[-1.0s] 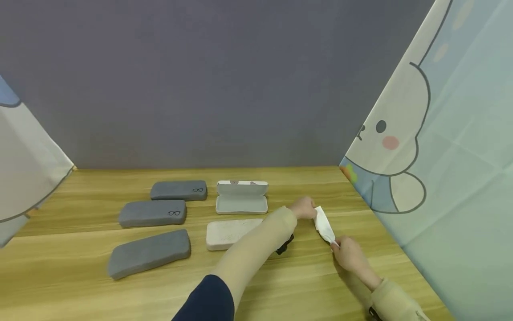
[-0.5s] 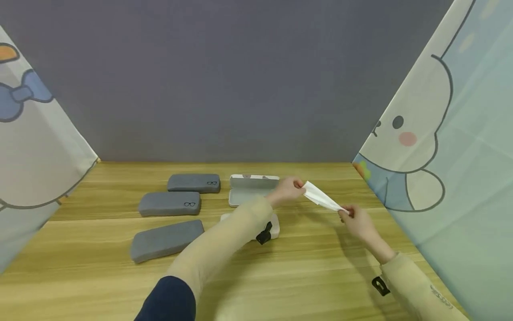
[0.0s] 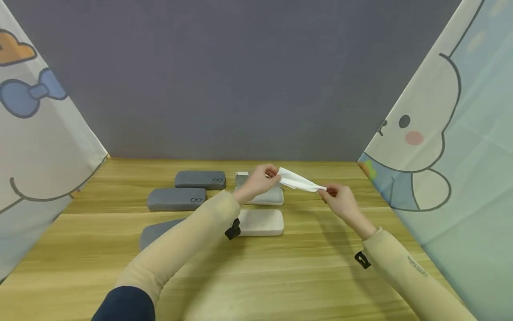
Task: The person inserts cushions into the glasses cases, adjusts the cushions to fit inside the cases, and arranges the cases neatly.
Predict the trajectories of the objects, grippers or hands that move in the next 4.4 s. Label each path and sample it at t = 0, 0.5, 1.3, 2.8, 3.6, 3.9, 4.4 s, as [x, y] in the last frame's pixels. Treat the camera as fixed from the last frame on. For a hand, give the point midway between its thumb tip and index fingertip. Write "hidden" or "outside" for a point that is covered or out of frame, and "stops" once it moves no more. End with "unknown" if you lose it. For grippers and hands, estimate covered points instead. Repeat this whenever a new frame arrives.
white cloth cushion: [298, 182] [272, 174] [258, 182] [257, 195] stops
left hand: [281, 176] [254, 175] [238, 185] [237, 197] [232, 178] [233, 179] [238, 179]
right hand: [322, 192] [296, 178] [277, 183] [274, 195] [284, 188] [282, 186] [279, 186]

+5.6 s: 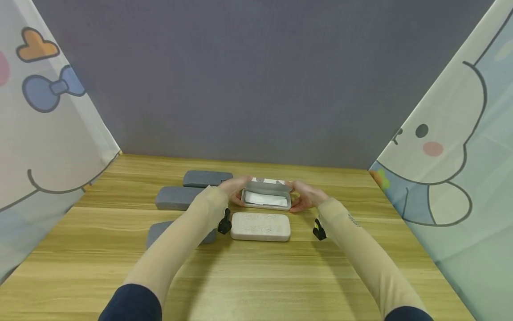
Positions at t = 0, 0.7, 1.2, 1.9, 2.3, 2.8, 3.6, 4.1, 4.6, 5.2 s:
left hand: [247, 179] [248, 181] [247, 183] [247, 186] [245, 186] [245, 187] [245, 188] [245, 189] [245, 191] [245, 194]

